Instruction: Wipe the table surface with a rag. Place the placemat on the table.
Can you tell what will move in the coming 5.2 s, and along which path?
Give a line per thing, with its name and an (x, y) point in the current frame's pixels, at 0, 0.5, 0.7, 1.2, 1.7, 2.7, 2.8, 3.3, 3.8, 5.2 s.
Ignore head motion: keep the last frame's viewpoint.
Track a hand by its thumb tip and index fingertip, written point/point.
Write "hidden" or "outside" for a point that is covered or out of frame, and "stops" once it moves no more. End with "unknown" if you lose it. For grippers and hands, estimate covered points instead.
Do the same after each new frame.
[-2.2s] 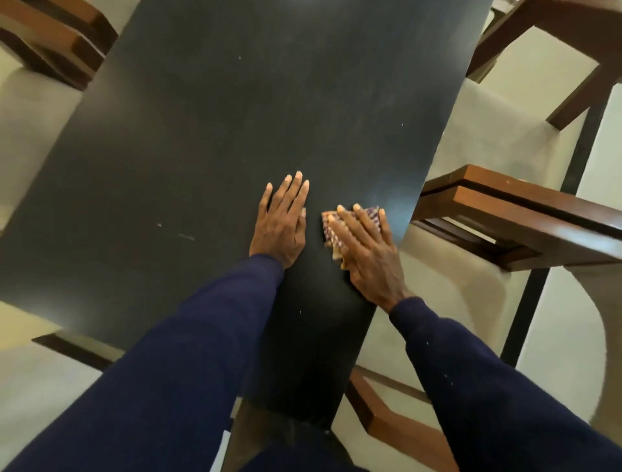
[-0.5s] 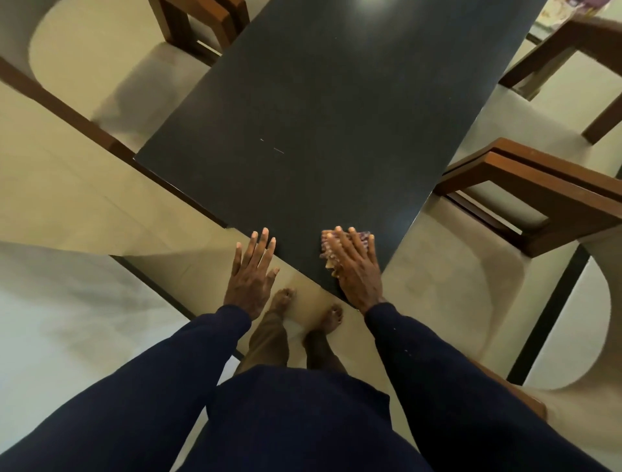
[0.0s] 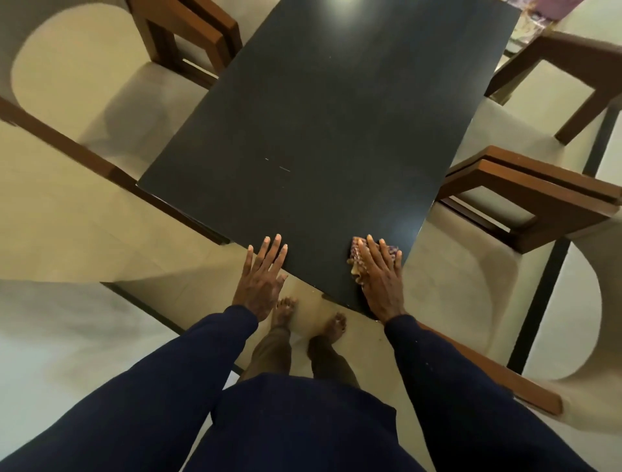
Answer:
checkered rag: (371, 258) (372, 275) (367, 239) (344, 272) (332, 285) (368, 276) (357, 274) (398, 323) (491, 298) outside
left hand: (282, 275)/(281, 247) (275, 257)/(278, 229) (282, 254)/(287, 227) (276, 256)/(280, 226) (275, 260)/(280, 233) (315, 274)/(317, 245) (312, 279)/(310, 249) (318, 315)/(316, 284) (429, 297)/(418, 261) outside
right hand: (362, 273)/(367, 241) (368, 292)/(371, 259) (356, 251)/(365, 220) (340, 294)/(337, 257) (335, 309)/(321, 277) (370, 293)/(360, 260) (360, 292)/(346, 264) (403, 337)/(379, 321) (492, 318)/(483, 287) outside

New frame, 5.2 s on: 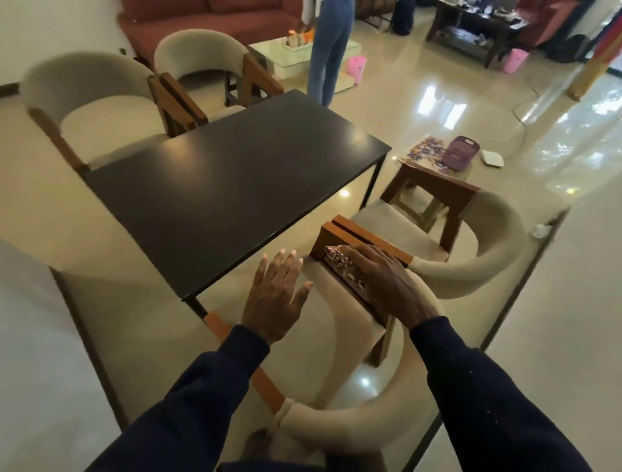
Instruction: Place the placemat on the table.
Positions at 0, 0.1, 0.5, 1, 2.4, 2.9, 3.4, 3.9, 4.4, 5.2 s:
checkered rag: (346, 265) (348, 256) (350, 243) (378, 232) (494, 156) (509, 139) (497, 129) (466, 147) (459, 151) (462, 151)
left hand: (306, 283)/(297, 261) (315, 276)/(304, 256) (345, 263)/(323, 251) (375, 249)/(352, 239) (506, 155)/(486, 150) (533, 128)/(512, 131) (508, 121)/(494, 127) (485, 128)/(475, 133) (487, 133)/(480, 137) (519, 102)/(504, 112)
right hand: (345, 286)/(341, 247) (350, 277)/(343, 239) (374, 263)/(355, 230) (398, 245)/(383, 218) (517, 154)/(506, 140) (531, 136)/(521, 124) (515, 126)/(506, 115) (483, 140)/(472, 136) (474, 146)/(463, 141) (514, 98)/(504, 93)

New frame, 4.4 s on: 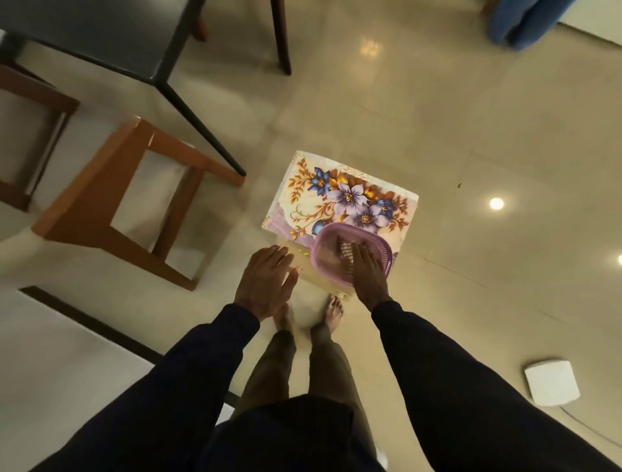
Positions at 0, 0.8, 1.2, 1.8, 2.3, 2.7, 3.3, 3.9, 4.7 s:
left hand: (292, 268)/(287, 256) (292, 298)/(280, 271) (363, 283)/(336, 260) (399, 275)/(358, 260) (407, 210)/(362, 227) (418, 225)/(382, 246) (374, 222)/(355, 243) (340, 235)/(327, 246) (344, 221)/(316, 242)
right hand: (353, 277)/(354, 249) (356, 294)/(360, 259) (410, 259)/(397, 221) (426, 228)/(401, 196) (405, 158)/(374, 135) (397, 158)/(361, 150) (332, 169)/(304, 177) (311, 216)/(296, 229) (322, 226)/(303, 243)

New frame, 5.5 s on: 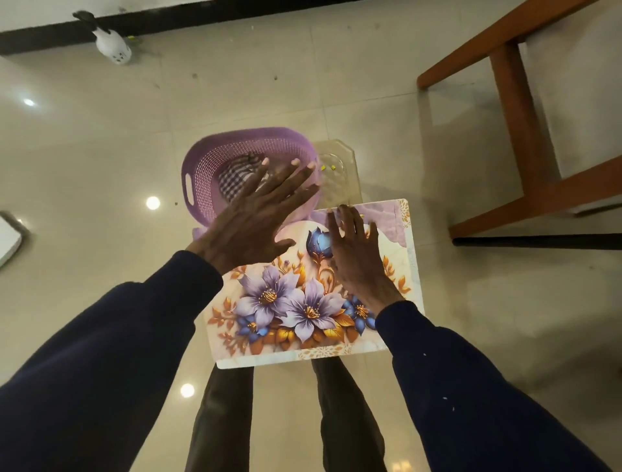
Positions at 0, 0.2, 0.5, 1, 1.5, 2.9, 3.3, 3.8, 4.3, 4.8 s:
purple floral placemat: (309, 284) (311, 284) (314, 283) (302, 284) (309, 301) hidden outside outside outside outside
left hand: (296, 237)/(312, 177) (275, 258)/(264, 217) (243, 314)/(225, 279) (230, 320)/(211, 281) (228, 333)/(213, 293) unknown
right hand: (329, 263)/(335, 215) (334, 266)/(336, 219) (337, 264)/(339, 220) (346, 265)/(353, 224) (382, 299)/(406, 260) outside outside outside outside outside

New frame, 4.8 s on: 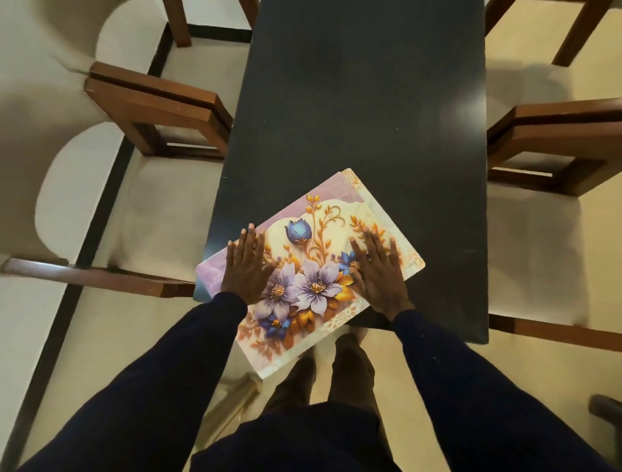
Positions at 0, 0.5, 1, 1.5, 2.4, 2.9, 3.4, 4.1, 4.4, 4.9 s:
purple floral placemat: (306, 271) (301, 267) (281, 261) (328, 244) (392, 163) (425, 82) (424, 49) (423, 45) stops
left hand: (274, 257)/(258, 238) (268, 278)/(248, 252) (251, 311)/(234, 283) (273, 299)/(263, 270) (355, 216)/(350, 205) (389, 122)/(384, 104) (393, 103)/(387, 77) stops
right hand: (350, 269)/(356, 239) (348, 274)/(378, 256) (318, 249)/(316, 225) (355, 252)/(358, 229) (384, 205)/(397, 184) (417, 115)/(430, 94) (419, 81)/(432, 59) (420, 94)/(429, 77) stops

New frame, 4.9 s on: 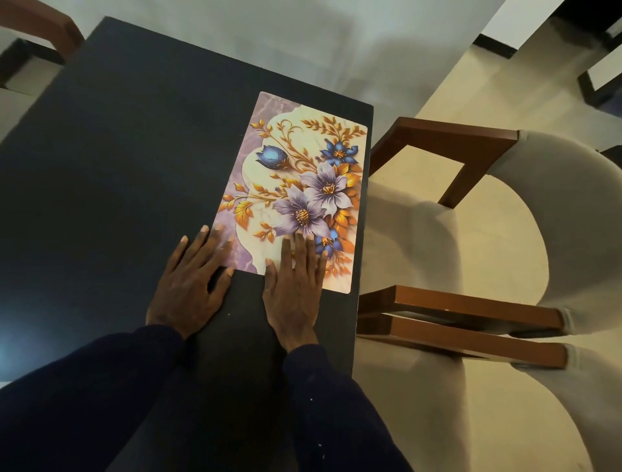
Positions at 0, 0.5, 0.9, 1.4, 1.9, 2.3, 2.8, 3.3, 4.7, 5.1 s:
purple floral placemat: outside outside outside outside outside outside outside outside (253, 401) (255, 404)
left hand: (226, 268)/(225, 234) (230, 270)/(230, 237) (230, 270)/(231, 237) (229, 271)/(229, 238) (229, 268)/(228, 237) (226, 265)/(221, 228) (93, 418)/(87, 368) outside outside outside
right hand: (272, 260)/(292, 239) (277, 258)/(296, 232) (281, 259)/(296, 232) (281, 261)/(295, 234) (279, 257)/(296, 232) (274, 262)/(288, 235) outside/(213, 430) outside outside outside

